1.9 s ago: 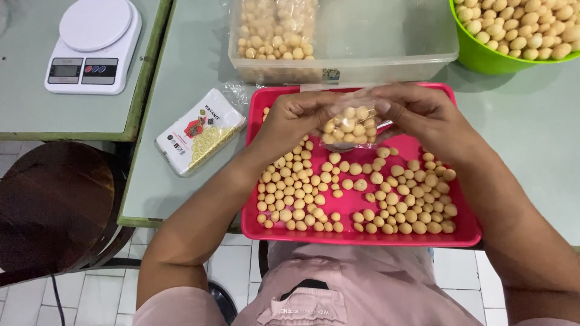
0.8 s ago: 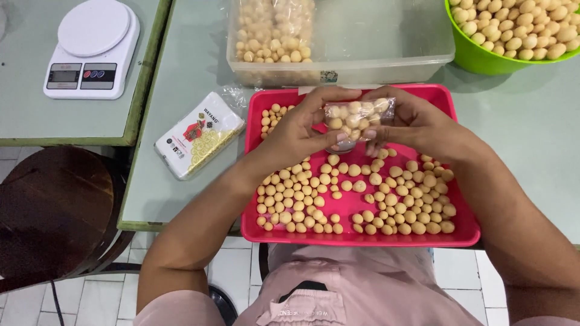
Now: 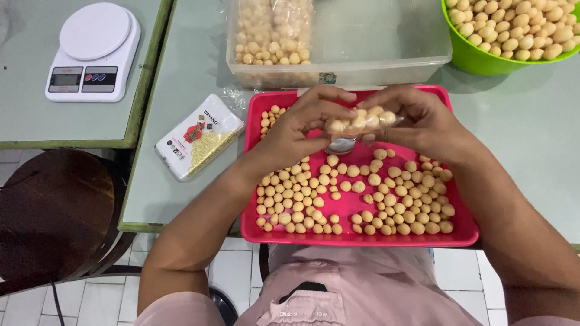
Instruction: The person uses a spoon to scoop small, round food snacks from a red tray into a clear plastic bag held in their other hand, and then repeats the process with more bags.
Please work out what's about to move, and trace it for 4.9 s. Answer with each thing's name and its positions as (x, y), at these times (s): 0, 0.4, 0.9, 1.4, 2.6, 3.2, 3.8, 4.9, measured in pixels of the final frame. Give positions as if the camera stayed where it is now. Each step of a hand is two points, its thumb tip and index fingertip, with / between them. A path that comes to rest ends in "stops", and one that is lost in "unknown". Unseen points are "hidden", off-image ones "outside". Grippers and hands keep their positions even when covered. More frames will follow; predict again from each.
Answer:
small clear bag of round snacks: (361, 121) (362, 135) (358, 113) (354, 127) hidden hidden outside outside
left hand: (338, 135)/(355, 114) (344, 143)/(354, 136) (342, 140)/(342, 81) (342, 134)/(348, 113) (339, 128)/(344, 102) (339, 128)/(340, 108) stops
right hand: (373, 134)/(365, 102) (374, 134)/(366, 117) (374, 141)/(360, 89) (377, 100)/(352, 111) unknown

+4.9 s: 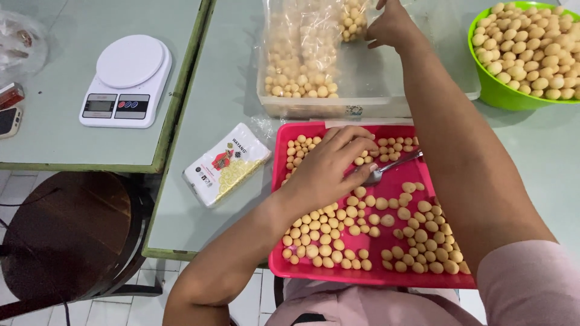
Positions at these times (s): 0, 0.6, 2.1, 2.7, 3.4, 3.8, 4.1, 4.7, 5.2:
small clear plastic bag: hidden hidden hidden hidden (377, 179) (389, 167) (389, 160) (388, 156) (382, 155)
left hand: (375, 166)/(374, 151) (375, 166)/(375, 150) (265, 171)/(237, 120) (338, 122)/(334, 92) (372, 169)/(371, 165) (365, 154)/(364, 156) (357, 144)/(360, 145) (361, 141)/(342, 151) (371, 144)/(352, 147)
right hand: (366, 39)/(375, 11) (372, 47)/(388, 49) (394, 139)/(385, 121) (369, 128)/(379, 124) (389, 170)/(385, 164) (433, 153)/(424, 149) (436, 137)/(427, 132) (435, 126)/(413, 128) (407, 159)/(406, 141)

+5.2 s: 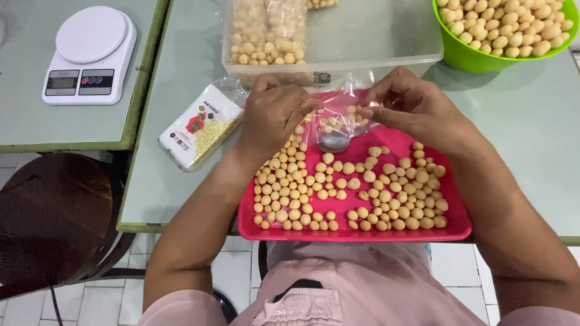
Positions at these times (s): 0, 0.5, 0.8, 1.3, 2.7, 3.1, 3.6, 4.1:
small clear plastic bag: (337, 114) (345, 107) (347, 108) (342, 95) (351, 85) (348, 90) (350, 115) (349, 131)
left hand: (324, 103)/(308, 108) (320, 104)/(314, 99) (322, 104)/(304, 110) (318, 101)/(307, 100) (323, 101)/(323, 107) (316, 97)/(316, 115) (352, 157)/(349, 82) (334, 142)/(351, 111)
right hand: (361, 117)/(361, 101) (380, 90)/(390, 72) (376, 91)/(389, 82) (376, 88)/(373, 86) (382, 82)/(352, 80) (383, 82)/(354, 67) (367, 123)/(335, 109) (362, 152)/(334, 126)

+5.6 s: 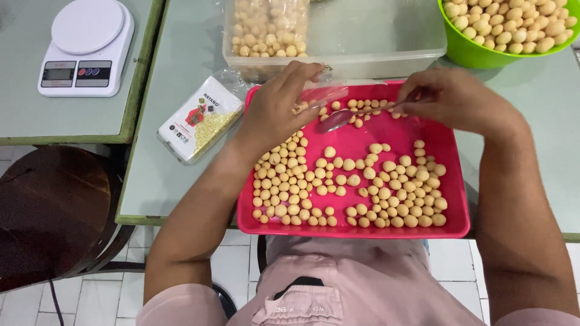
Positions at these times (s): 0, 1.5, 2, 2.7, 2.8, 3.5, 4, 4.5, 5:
small clear plastic bag: (317, 98) (319, 99) (319, 99) (321, 98) (322, 98) (324, 99) (330, 102) (333, 115) (298, 104)
metal spoon: (362, 112) (388, 160) (411, 110) (415, 86) (414, 85) (407, 84) (431, 72) (387, 75) (381, 74)
left hand: (323, 105)/(321, 70) (325, 106)/(324, 70) (326, 106)/(324, 71) (326, 106)/(324, 71) (326, 106)/(324, 70) (329, 107)/(328, 74) (333, 116)/(333, 81) (337, 128)/(342, 92) (317, 90)/(318, 65)
right hand: (403, 110)/(400, 106) (398, 140)/(392, 156) (444, 79)/(435, 92) (462, 39)/(443, 59) (460, 39)/(442, 59) (454, 39)/(434, 60) (491, 21)/(471, 44) (456, 49)/(438, 55) (425, 60)/(408, 64)

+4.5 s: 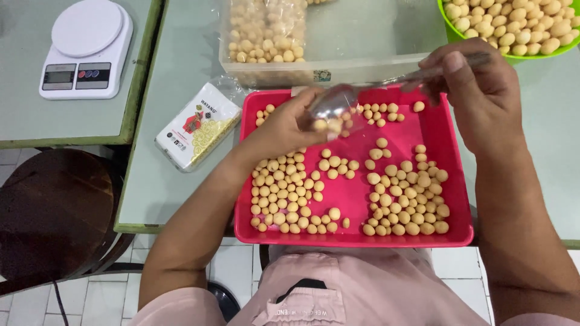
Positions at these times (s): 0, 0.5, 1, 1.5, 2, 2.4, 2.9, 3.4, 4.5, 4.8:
small clear plastic bag: (331, 124) (295, 113) (295, 116) (296, 116) (301, 118) (301, 117) (303, 116) (304, 115) (307, 125) (305, 120)
metal spoon: (385, 83) (380, 81) (360, 135) (372, 166) (398, 90) (398, 83) (400, 76) (401, 78) (398, 78) (412, 48)
left hand: (335, 138)/(339, 100) (313, 99)/(314, 74) (314, 101)/(314, 77) (314, 101)/(316, 76) (318, 106)/(319, 82) (318, 107)/(320, 83) (319, 109)/(322, 82) (320, 107)/(322, 81) (323, 128)/(333, 93) (318, 113)/(330, 94)
right hand: (456, 57)/(438, 62) (424, 67)/(407, 71) (385, 104)/(375, 120) (383, 127)/(378, 148) (446, 48)/(430, 68) (449, 46)/(435, 64) (457, 39)/(439, 57) (453, 43)/(437, 61) (466, 46)/(455, 57) (491, 30)/(463, 43)

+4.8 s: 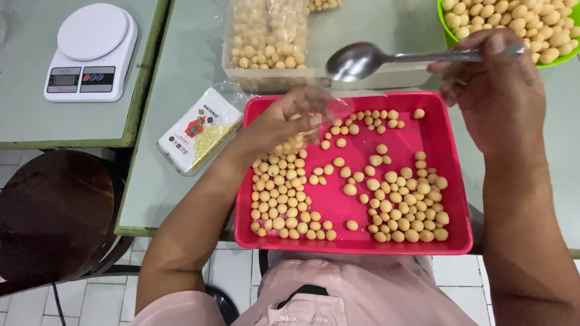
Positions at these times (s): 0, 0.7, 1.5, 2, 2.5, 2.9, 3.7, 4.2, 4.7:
metal spoon: (412, 58) (367, 110) (366, 115) (365, 126) (375, 177) (381, 143) (426, 79) stops
right hand: (489, 42)/(462, 53) (406, 85)/(396, 91) (401, 82)/(390, 91) (394, 95)/(384, 103) (381, 144)/(379, 160) (408, 98)/(401, 115) (492, 33)/(465, 55) (487, 36)/(466, 55) (486, 35)/(466, 57)

